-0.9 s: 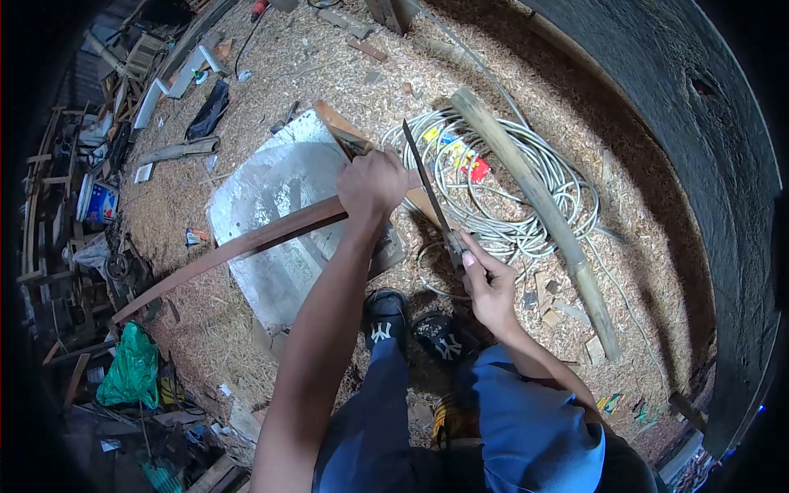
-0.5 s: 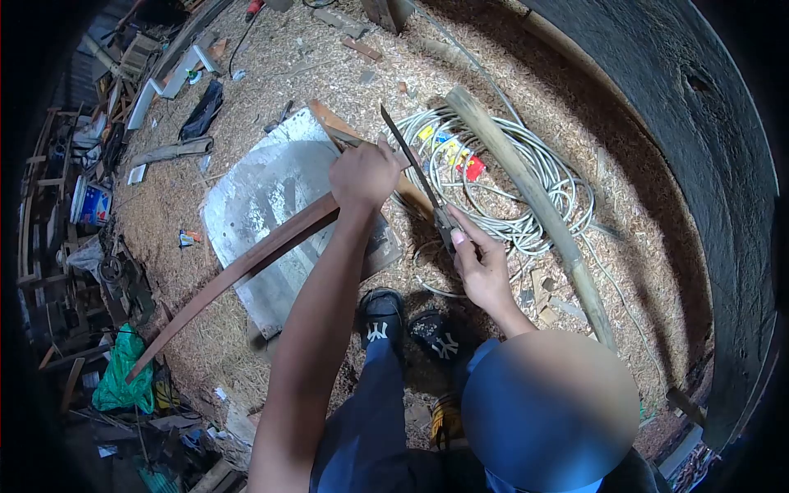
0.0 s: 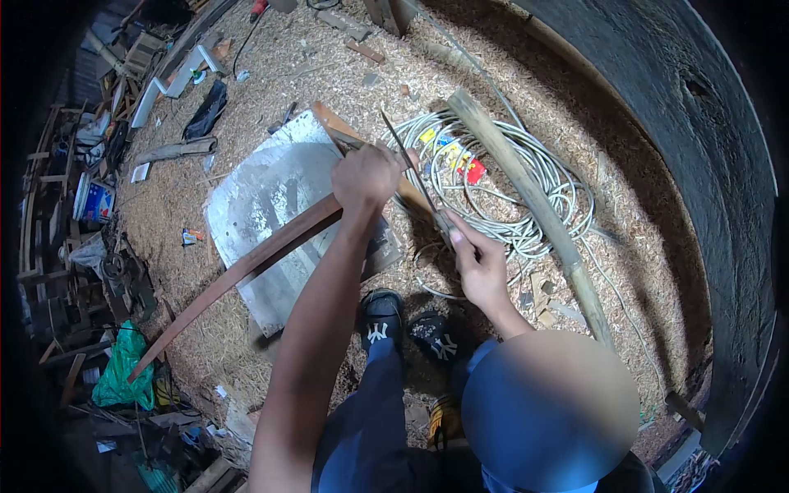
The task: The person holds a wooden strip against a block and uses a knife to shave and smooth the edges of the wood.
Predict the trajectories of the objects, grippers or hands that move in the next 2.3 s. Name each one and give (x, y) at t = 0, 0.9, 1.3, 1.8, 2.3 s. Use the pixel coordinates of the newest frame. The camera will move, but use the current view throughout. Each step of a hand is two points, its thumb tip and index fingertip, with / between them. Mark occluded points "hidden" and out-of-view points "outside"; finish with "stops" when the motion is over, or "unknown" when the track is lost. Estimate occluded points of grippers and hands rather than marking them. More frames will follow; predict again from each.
long-bladed knife: (427, 195) (442, 221) (455, 228) (450, 227) (445, 222)
right hand: (453, 234)/(449, 215) (472, 261)/(468, 241) (481, 274)/(477, 258) (480, 273)/(476, 254) (473, 269)/(470, 251)

